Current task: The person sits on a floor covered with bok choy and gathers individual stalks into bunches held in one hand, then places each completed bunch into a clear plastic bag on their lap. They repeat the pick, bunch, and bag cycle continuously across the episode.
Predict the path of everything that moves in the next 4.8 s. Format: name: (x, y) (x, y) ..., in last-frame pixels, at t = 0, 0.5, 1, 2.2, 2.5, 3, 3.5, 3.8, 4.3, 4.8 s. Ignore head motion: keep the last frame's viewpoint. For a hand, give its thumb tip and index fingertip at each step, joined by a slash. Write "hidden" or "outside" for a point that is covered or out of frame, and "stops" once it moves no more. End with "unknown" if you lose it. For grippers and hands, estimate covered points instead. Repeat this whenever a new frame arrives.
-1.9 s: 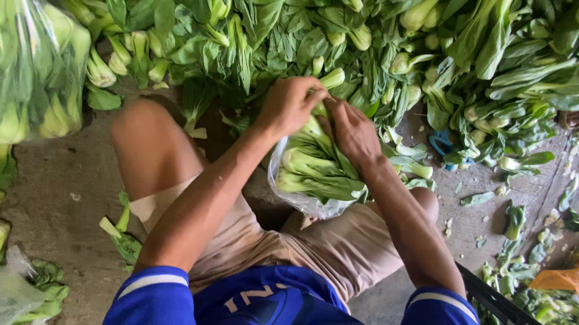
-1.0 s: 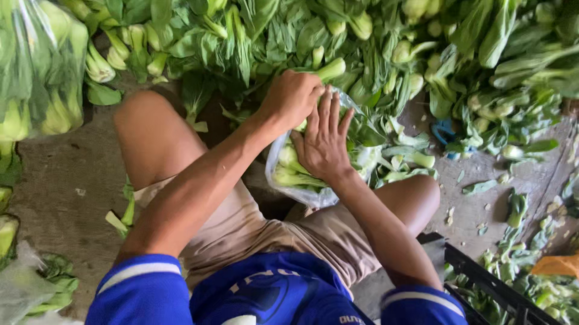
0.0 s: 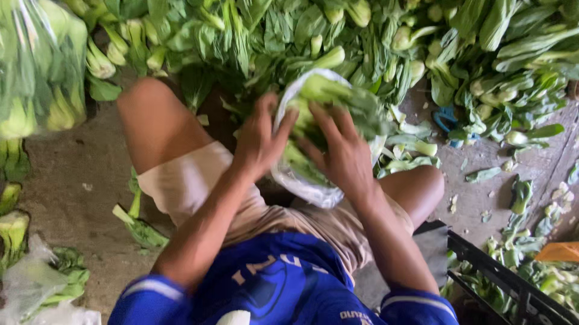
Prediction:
open clear plastic bag of bok choy: (326, 137) (324, 145) (324, 161) (353, 149) (342, 145) (314, 136) stops
bunch of bok choy: hidden hidden hidden hidden hidden (293, 111) (310, 173) (306, 162) (303, 151) (245, 69)
left hand: (292, 114)/(274, 99) (326, 71)/(308, 63) (334, 88)/(321, 91) (338, 194)/(363, 143) (335, 148)/(329, 109) (315, 124)/(288, 86) (324, 167)/(317, 155) (324, 161)/(315, 140) (325, 154)/(312, 130) (271, 73)/(263, 39)
right hand: (309, 148)/(320, 119) (307, 150)/(301, 133) (311, 116)/(316, 106) (393, 97)/(405, 79) (340, 71)/(330, 49) (312, 109)/(303, 95) (306, 49)/(324, 62) (301, 104)/(294, 87) (290, 81)/(306, 83) (308, 80)/(314, 58)

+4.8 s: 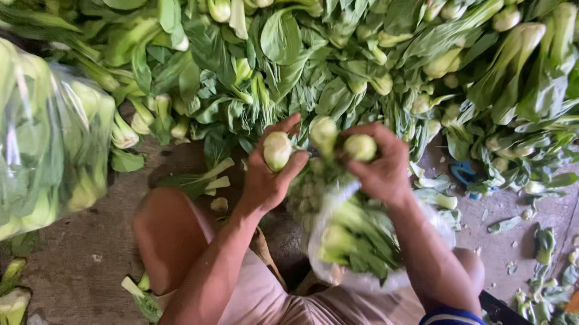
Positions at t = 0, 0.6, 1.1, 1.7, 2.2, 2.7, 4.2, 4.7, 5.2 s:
bunch of bok choy: (278, 152) (221, 137) (214, 131) (269, 159) (290, 154) (260, 145) (274, 156) (257, 151) (226, 149)
left hand: (305, 156)/(295, 122) (232, 160)/(213, 114) (248, 132)/(227, 113) (288, 145)/(251, 131) (296, 182)/(284, 122) (282, 168)/(278, 136) (292, 194)/(283, 136) (290, 184)/(279, 140) (256, 165)/(244, 137)
right hand: (338, 156)/(344, 137) (299, 30)/(309, 34) outside (289, 136)/(288, 124) (297, 181)/(299, 136) (303, 109)/(319, 78) (312, 155)/(324, 101) (314, 145)/(311, 88) outside

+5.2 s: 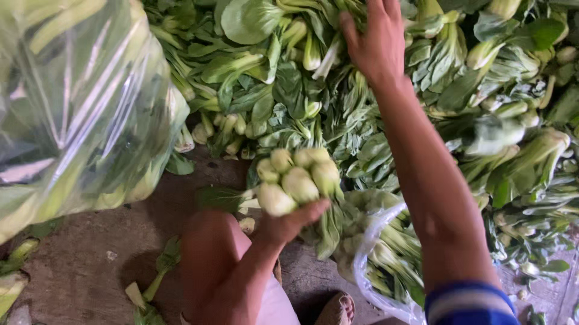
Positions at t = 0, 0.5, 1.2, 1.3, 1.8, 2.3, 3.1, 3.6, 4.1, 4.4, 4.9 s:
bunch of bok choy: (299, 182) (303, 200) (310, 191) (312, 190) (307, 189) (270, 171) (280, 182) (347, 209) (345, 321) outside outside
left hand: (323, 202)/(317, 175) (325, 206)/(323, 185) (320, 200)/(320, 173) (325, 204)/(324, 177) (335, 229)/(336, 198) (296, 196)/(280, 165) (306, 194)/(300, 161) (353, 232)/(353, 196) outside/(347, 302) outside/(362, 313) outside/(363, 309)
right hand: (340, 23)/outside (301, 9)/outside (363, 199)/(361, 142) (362, 206)/(357, 146) (374, 219)/(356, 141) (378, 25)/(395, 3) (407, 143)/(388, 121) (414, 253)/(444, 198) outside/(394, 285) outside/(420, 296) outside

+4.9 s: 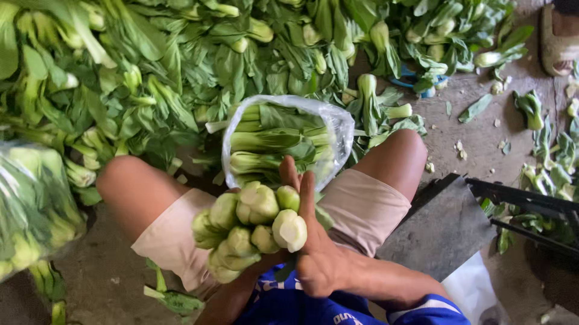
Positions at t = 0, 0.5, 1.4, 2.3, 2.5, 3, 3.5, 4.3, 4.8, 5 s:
open clear plastic bag of bok choy: (286, 144) (286, 144) (289, 164) (280, 161) (284, 172) (274, 165) (295, 163) (300, 164) (306, 159) (309, 155)
bunch of bok choy: (252, 227) (223, 190) (305, 173) hidden hidden hidden hidden hidden hidden hidden
left hand: (281, 227)/(273, 194) (246, 216)/(235, 173) (322, 175)/(310, 157) (336, 151)/(325, 121) (323, 196)/(337, 160) (311, 189)/(310, 181) (340, 179)/(326, 138) (333, 133)/(326, 126) (260, 152)/(246, 137) (261, 145)/(253, 139)
right hand: (309, 259)/(316, 169) (333, 138)/(358, 95) (346, 144)/(354, 142) (347, 139)/(354, 132) (347, 182)/(374, 167) (339, 196)/(340, 197) (358, 184)/(363, 183) (346, 121)/(354, 125) (361, 137)/(376, 118) (357, 124)/(351, 130)

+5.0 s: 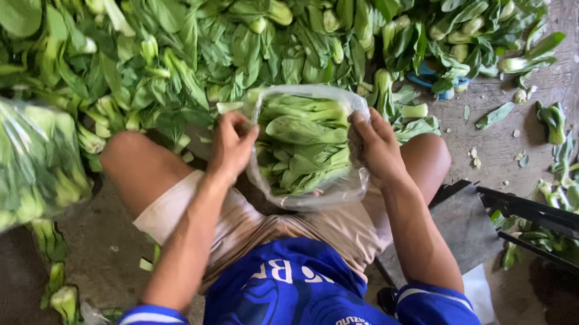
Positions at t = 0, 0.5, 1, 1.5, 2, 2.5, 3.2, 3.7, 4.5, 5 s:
open clear plastic bag of bok choy: (308, 146) (305, 132) (300, 131) (293, 125) stops
bunch of bok choy: hidden hidden hidden hidden hidden hidden outside outside (210, 1) outside
left hand: (261, 131)/(253, 125) (235, 119)/(217, 104) (228, 111)/(224, 98) (267, 72)/(258, 43) (255, 51)/(254, 41) (251, 38)/(252, 30) (253, 5)/outside outside outside outside
right hand: (356, 116)/(350, 123) (384, 103)/(377, 112) (350, 145)/(349, 119) outside (356, 10)/outside outside outside outside outside unknown

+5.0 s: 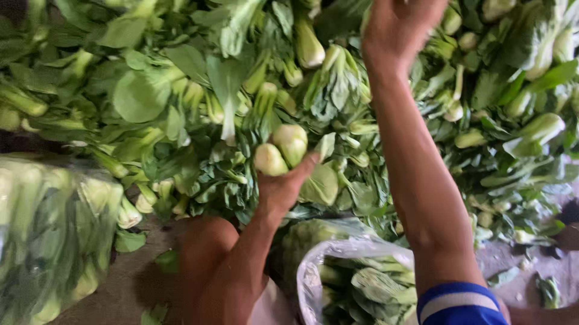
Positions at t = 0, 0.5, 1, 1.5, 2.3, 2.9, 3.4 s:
bunch of bok choy: (285, 153) (263, 155) (308, 143) (262, 153) (263, 142) (272, 164) (314, 166)
left hand: (315, 156)/(299, 140) (292, 147)/(266, 119) (307, 179)/(274, 126) (297, 170)/(261, 130) (295, 159)/(253, 120) (294, 156)/(252, 122) (320, 182)/(298, 142)

